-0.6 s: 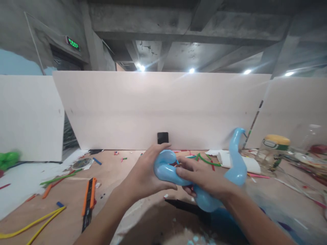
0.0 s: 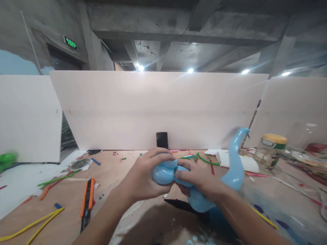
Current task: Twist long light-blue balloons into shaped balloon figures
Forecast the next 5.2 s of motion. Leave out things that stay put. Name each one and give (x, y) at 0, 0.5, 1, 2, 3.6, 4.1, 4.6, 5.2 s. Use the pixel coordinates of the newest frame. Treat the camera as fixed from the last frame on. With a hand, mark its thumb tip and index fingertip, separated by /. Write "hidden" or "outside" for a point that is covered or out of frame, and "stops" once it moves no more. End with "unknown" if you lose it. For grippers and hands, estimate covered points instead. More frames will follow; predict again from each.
long light-blue balloon: (201, 201) (221, 182) (216, 177) (194, 197) (206, 197) (210, 191) (204, 165) (201, 164)
left hand: (170, 180)/(177, 161) (165, 177)/(170, 160) (167, 165)/(172, 179) (176, 181)/(169, 153) (174, 165)/(160, 143) (180, 159)/(164, 145) (175, 159)/(167, 150) unknown
right hand: (173, 175)/(172, 175) (172, 175)/(171, 176) (171, 179)/(162, 178) (172, 160)/(175, 163) (169, 160)/(170, 169) (174, 154)/(170, 159) (174, 168)/(170, 167) (172, 166)/(169, 167)

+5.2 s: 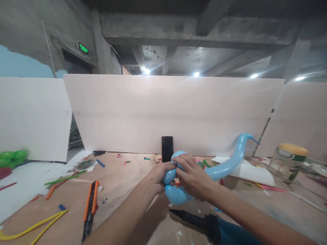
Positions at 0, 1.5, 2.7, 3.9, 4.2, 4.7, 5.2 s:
long light-blue balloon: (211, 174) (193, 190) (186, 197) (192, 188) (184, 178) (184, 200) (174, 191)
right hand: (179, 173)/(176, 174) (185, 167)/(197, 174) (179, 178)/(187, 186) unknown

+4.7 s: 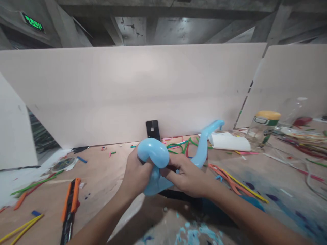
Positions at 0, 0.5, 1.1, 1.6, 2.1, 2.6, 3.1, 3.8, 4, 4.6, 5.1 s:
long light-blue balloon: (162, 182) (155, 174) (153, 161) (167, 171) (159, 175) (161, 186) (164, 188) (167, 179) (157, 170) (155, 142) (151, 160)
left hand: (155, 158)/(156, 155) (153, 176)/(158, 171) (145, 165)/(155, 154) (161, 163)/(163, 146) (161, 158)/(156, 146) (161, 151)/(157, 148) (156, 148)/(159, 151) (155, 149)/(157, 151) (131, 135)/(139, 138) (148, 128)/(154, 130) (134, 130)/(136, 130)
right hand: (162, 170)/(166, 180) (162, 172)/(161, 181) (158, 183)/(151, 161) (168, 151)/(167, 145) (162, 163)/(157, 159) (167, 160)/(159, 158) (165, 156)/(162, 159) (160, 158)/(157, 155) (155, 183)/(155, 165) (151, 152)/(160, 149) (148, 171)/(156, 161)

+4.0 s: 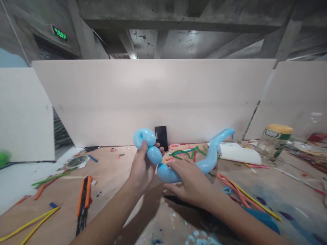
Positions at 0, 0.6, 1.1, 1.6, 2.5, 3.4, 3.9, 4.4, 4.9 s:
long light-blue balloon: (170, 174) (168, 148) (164, 164) (170, 141) (175, 128) (170, 125) (188, 132) (182, 127) (188, 134)
left hand: (147, 139)/(153, 143) (164, 134)/(168, 136) (151, 135)/(151, 135) (137, 134)/(138, 137) (165, 154)/(169, 146) (173, 164)/(177, 158) (174, 175)/(180, 171) unknown
right hand: (166, 187)/(166, 170) (165, 156)/(172, 154) (161, 175)/(168, 166) (168, 153)/(179, 141) (168, 156)/(165, 147) (169, 162)/(170, 152) (176, 170)/(172, 160) (177, 169)/(173, 156) (181, 160)/(179, 157)

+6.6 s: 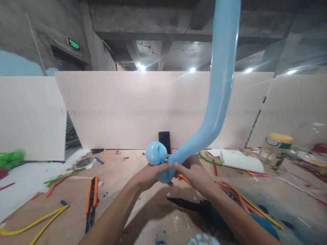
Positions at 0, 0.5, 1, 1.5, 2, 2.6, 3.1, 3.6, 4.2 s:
long light-blue balloon: (209, 129) (192, 133) (196, 135) (202, 128) (207, 133) (175, 147) (197, 143) (199, 148) (206, 170)
left hand: (176, 165)/(180, 159) (177, 175)/(180, 169) (176, 178)/(181, 178) (174, 183)/(182, 185) (174, 180)/(178, 181) (177, 212)/(179, 208) (183, 176)/(184, 155) (177, 155)/(174, 154) (168, 156)/(167, 156)
right hand: (173, 162)/(171, 156) (172, 164)/(171, 167) (175, 169)/(181, 174) (184, 176)/(179, 167) (173, 168)/(174, 165) (171, 175)/(173, 174) (182, 150)/(181, 156) (180, 151)/(182, 160) (169, 170)/(169, 159)

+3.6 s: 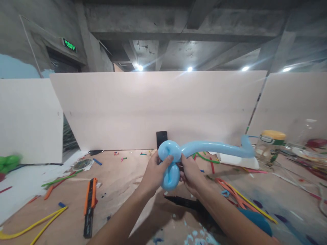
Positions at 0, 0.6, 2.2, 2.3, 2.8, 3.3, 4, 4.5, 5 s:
long light-blue balloon: (194, 147) (201, 168) (184, 137) (184, 140) (194, 145) (203, 163) (200, 149) (200, 149) (203, 163)
left hand: (172, 154)/(170, 153) (165, 155)/(163, 155) (164, 184)/(169, 177) (172, 183)/(176, 159) (167, 155)/(160, 149) (165, 152)/(164, 151) (158, 146)/(163, 144) (162, 150)/(166, 147) (162, 155)/(159, 149)
right hand: (176, 150)/(178, 159) (165, 169)/(165, 159) (167, 159)/(170, 163) (172, 154)/(173, 162) (178, 150)/(178, 155) (173, 167)/(171, 160) (180, 153)/(175, 152) (180, 154)/(176, 156) unknown

